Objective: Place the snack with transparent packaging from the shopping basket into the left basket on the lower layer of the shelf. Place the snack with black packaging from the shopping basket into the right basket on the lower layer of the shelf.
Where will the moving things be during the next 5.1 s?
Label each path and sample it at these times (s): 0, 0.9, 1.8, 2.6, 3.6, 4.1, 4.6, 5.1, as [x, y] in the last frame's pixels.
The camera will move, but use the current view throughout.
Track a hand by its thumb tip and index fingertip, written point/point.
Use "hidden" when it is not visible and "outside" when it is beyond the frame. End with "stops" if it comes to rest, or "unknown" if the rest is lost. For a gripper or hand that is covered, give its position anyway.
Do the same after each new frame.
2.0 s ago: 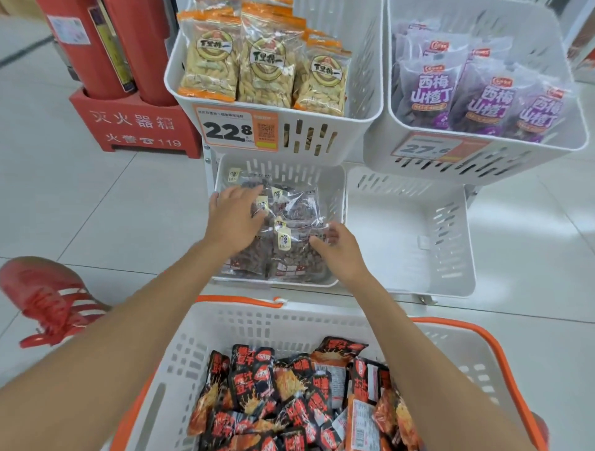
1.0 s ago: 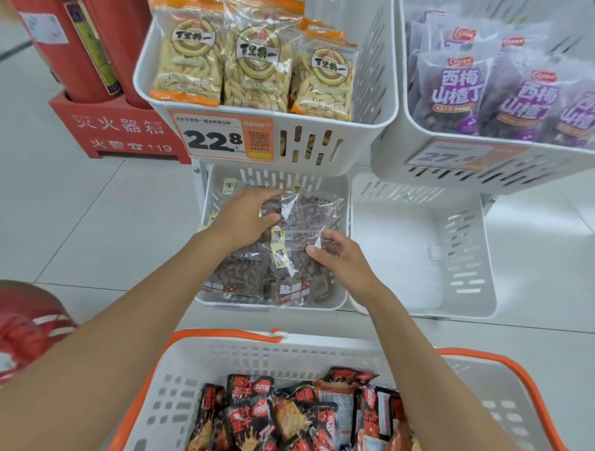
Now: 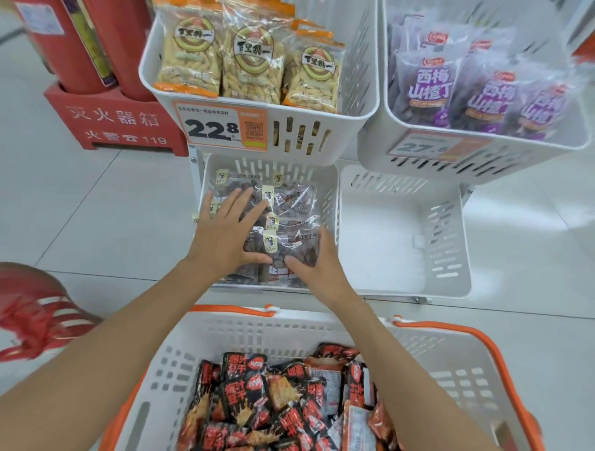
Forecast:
small bunch of black snack packets: hidden hidden [265, 448] [327, 374] [389, 244] [356, 281] [367, 286] [367, 286]
left hand: [273, 262]/[261, 204] [275, 254]/[273, 213] outside/[245, 398] [333, 410]/[285, 343] [347, 287]/[341, 259] [340, 294]/[335, 266] [346, 290]/[343, 277] [261, 439]/[257, 410]
right hand: [287, 253]/[311, 227] [295, 261]/[335, 215] outside/[294, 448] [356, 361]/[363, 344] [399, 253]/[392, 243] [359, 284]/[353, 273] [376, 283]/[376, 263] outside/[302, 389]

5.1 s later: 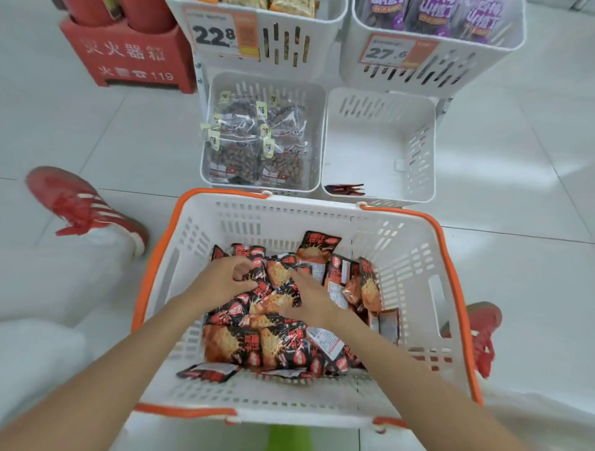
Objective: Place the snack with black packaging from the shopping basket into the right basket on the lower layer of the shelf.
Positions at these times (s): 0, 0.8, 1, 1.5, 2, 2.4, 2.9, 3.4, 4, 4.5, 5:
bunch of black snack packets: hidden [249, 268] [260, 277] [253, 246] [259, 242] [274, 238] [293, 240] [315, 216] [369, 145] [343, 175] [340, 175]
left hand: [259, 284]/[256, 270] [243, 278]/[246, 272] [258, 280]/[255, 272] [268, 251]/[245, 244] [264, 254]/[261, 256] [258, 229]/[271, 242] [298, 276]/[293, 248] [334, 257]/[319, 224] [365, 180]/[357, 134] [333, 200]/[321, 151] [335, 194]/[317, 155]
right hand: [279, 312]/[292, 268] [284, 349]/[290, 317] [276, 315]/[280, 305] [282, 252]/[298, 218] [314, 230]/[303, 219] [326, 247]/[299, 241] [284, 249]/[320, 201] [295, 221]/[332, 175] [376, 161]/[383, 146] [351, 188]/[344, 169] [337, 191]/[338, 168]

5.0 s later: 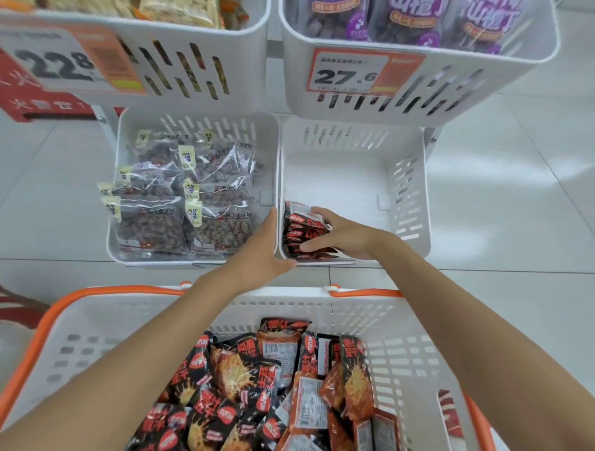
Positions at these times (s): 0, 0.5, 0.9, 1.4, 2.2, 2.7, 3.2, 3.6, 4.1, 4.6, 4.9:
bunch of black snack packets: hidden hidden [233, 372] [201, 389] [156, 371] [141, 385] [204, 367] [252, 359] [328, 204] [306, 211] [305, 209]
left hand: [299, 260]/[272, 205] [256, 303]/[260, 276] [155, 411]/[154, 370] [174, 407]/[137, 335] [158, 399]/[161, 375] [141, 410]/[143, 365] [217, 378]/[217, 351] [268, 393]/[259, 336] [324, 255]/[295, 173] [299, 264]/[286, 204] [296, 256]/[290, 203]
right hand: [302, 254]/[306, 215] [289, 313]/[292, 288] [224, 417]/[257, 337] [227, 376]/[221, 356] [225, 370]/[235, 330] [230, 387]/[235, 386] [224, 393]/[251, 373] [255, 358]/[271, 303] [341, 211]/[352, 207] [307, 225]/[310, 207] [301, 225]/[305, 204]

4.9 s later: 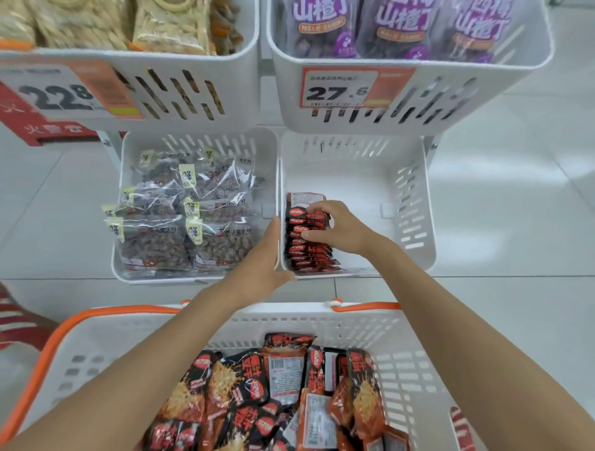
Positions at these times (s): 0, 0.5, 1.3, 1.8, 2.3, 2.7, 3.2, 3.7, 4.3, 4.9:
bunch of black snack packets: [307, 221] [304, 235] stops
bunch of black snack packets: hidden hidden [186, 402] [185, 431] [152, 420] [148, 412] [219, 417] [258, 368] [331, 206] [308, 210]
left hand: [298, 270]/[291, 217] [252, 346]/[249, 310] [166, 437]/[154, 382] outside/[212, 418] [164, 425]/[166, 410] [160, 421]/[154, 390] [203, 399]/[214, 374] [285, 400]/[267, 331] [332, 274]/[298, 192] [305, 281]/[271, 214]
right hand: [303, 237]/[307, 216] [289, 345]/[287, 323] [235, 389]/[237, 390] [200, 408]/[192, 400] [254, 449]/[266, 398] [248, 446]/[248, 440] [237, 383]/[224, 377] [251, 359]/[261, 284] [348, 205]/[353, 195] [304, 221]/[304, 199]

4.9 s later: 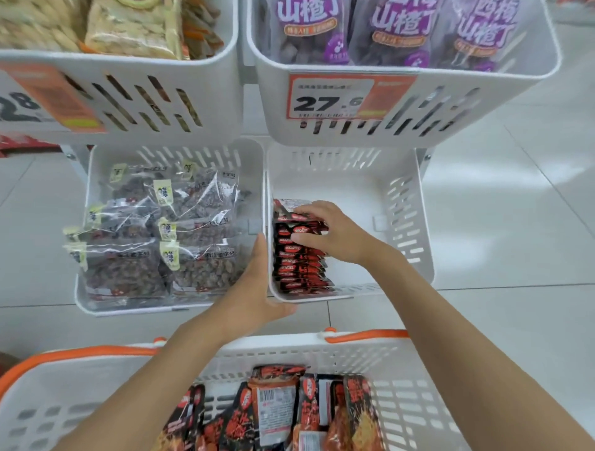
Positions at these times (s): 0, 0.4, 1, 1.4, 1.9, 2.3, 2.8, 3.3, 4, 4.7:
bunch of black snack packets: hidden hidden hidden hidden outside outside outside outside [294, 385] [355, 275]
left hand: [296, 304]/[258, 231] [302, 301]/[270, 228] [299, 299]/[273, 226] [287, 315]/[270, 254] outside/[106, 448] outside outside/[87, 422] outside/[182, 410] [281, 417]/[285, 336] [314, 299]/[303, 234]
right hand: [294, 238]/[294, 214] [287, 234]/[293, 206] [287, 241]/[298, 204] [318, 280]/[322, 247] outside/[217, 413] [156, 449]/[204, 391] [163, 424]/[168, 381] outside/[179, 343] [298, 430]/[281, 345] [350, 290]/[345, 274]

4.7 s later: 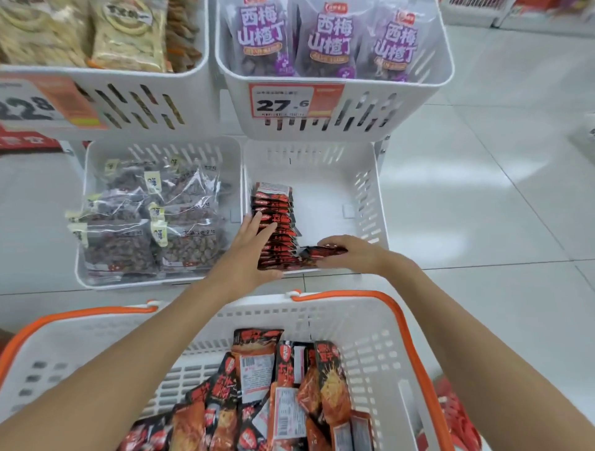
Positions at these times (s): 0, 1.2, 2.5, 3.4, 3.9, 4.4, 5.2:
bunch of black snack packets: hidden hidden [166, 433] [175, 385] [180, 368] [172, 387] [218, 353]
left hand: [285, 273]/[275, 218] [159, 383]/[161, 354] [178, 446]/[173, 400] [159, 425]/[164, 383] [135, 401]/[156, 373] [115, 376]/[147, 363] [232, 398]/[225, 318]
right hand: [317, 265]/[314, 253] [208, 442]/[211, 376] [183, 392]/[167, 400] [195, 367]/[200, 348] [215, 356]/[214, 340] [206, 365]/[213, 335] [214, 377]/[222, 296]

